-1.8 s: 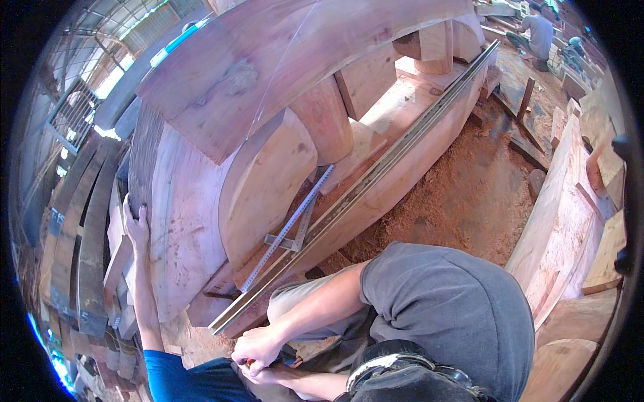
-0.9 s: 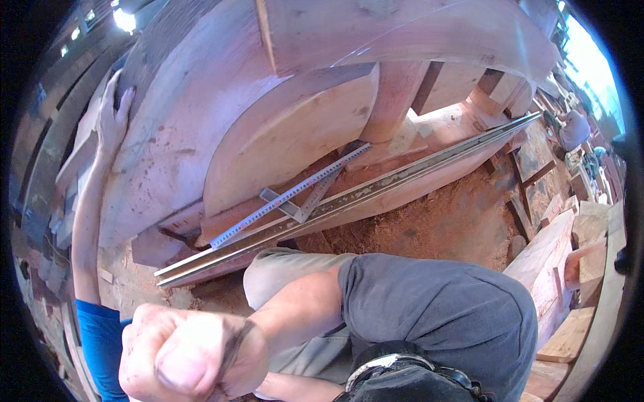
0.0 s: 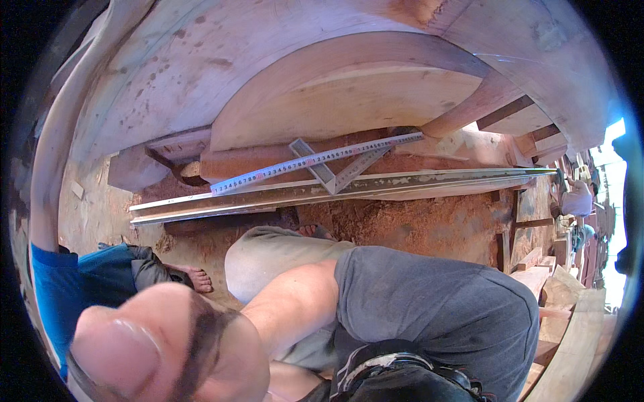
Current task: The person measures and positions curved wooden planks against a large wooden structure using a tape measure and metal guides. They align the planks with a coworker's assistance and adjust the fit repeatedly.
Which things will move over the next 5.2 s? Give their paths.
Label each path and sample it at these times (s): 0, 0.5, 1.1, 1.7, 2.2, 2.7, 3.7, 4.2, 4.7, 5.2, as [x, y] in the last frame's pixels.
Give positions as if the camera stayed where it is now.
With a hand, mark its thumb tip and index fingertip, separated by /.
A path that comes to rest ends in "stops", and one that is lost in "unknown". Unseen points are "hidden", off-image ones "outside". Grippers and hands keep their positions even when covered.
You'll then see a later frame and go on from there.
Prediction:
orange and blue ink line reel: hidden hidden hidden [216, 307] [210, 317] [197, 338] [212, 319] [215, 321] stops
right hand: [117, 349]/outside [120, 352]/outside [99, 284]/outside [148, 140]/[168, 217] [180, 353]/[189, 331] [197, 362]/[196, 340] [237, 347]/[206, 324] [248, 347]/[210, 332] [249, 346]/[210, 334] [255, 347]/[219, 339]

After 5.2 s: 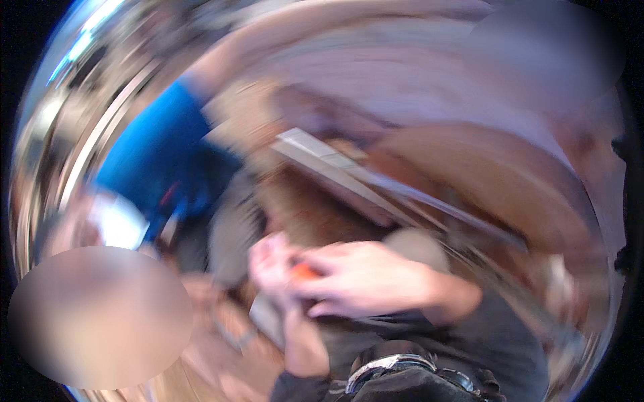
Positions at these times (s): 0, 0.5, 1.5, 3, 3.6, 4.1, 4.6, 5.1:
orange and blue ink line reel: [304, 272] [285, 305] [282, 293] [280, 320] [301, 271] [310, 312] [314, 291] [351, 244]
left hand: [275, 235]/[279, 242] [296, 235]/[290, 237] [258, 238]/[257, 245] [261, 261]/[260, 266] [253, 246]/[262, 248] [271, 271]/[279, 270] [281, 241]/[286, 245] [334, 199]/[338, 203]
right hand: [324, 312]/[302, 284] [281, 296]/[265, 284] [240, 189]/[262, 193] [226, 217]/[239, 223] [260, 233]/[260, 234] [273, 270]/[275, 251] [481, 161]/[510, 152] [376, 296]/[393, 246]

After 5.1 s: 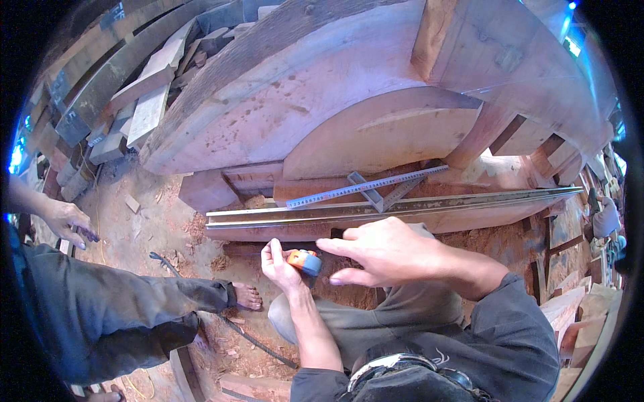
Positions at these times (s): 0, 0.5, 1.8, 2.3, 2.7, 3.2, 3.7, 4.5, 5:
orange and blue ink line reel: [303, 262] [307, 290] [410, 179] [409, 178] [410, 184] [410, 184] [410, 184] [410, 184] [405, 176]
left hand: [270, 240]/[275, 242] [267, 272]/[270, 275] [211, 191]/[227, 202] [223, 186]/[236, 192] [242, 178]/[247, 175] [268, 170]/[270, 159] [303, 171]/[287, 163] [295, 178]/[302, 181] [161, 236]/[164, 234]
right hand: [339, 279]/[325, 238] [318, 303]/[290, 277] [434, 183]/[436, 161] [430, 187]/[433, 165] [388, 176]/[392, 149] [302, 161]/[293, 145] [381, 114]/[380, 104] [385, 128]/[380, 118] [416, 191]/[418, 172]

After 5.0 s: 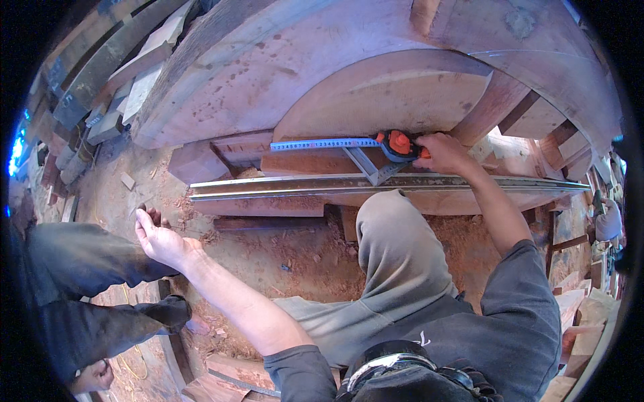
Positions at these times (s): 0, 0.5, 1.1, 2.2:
orange and blue ink line reel: [404, 148] [268, 162] [237, 241] [227, 238]
left hand: [138, 208]/[142, 206] [221, 236]/[199, 244] [211, 233]/[233, 215] [206, 233]/[224, 216]
right hand: [416, 166]/[420, 145] [304, 189]/[305, 163] [260, 241]/[261, 232] [249, 245]/[258, 236]

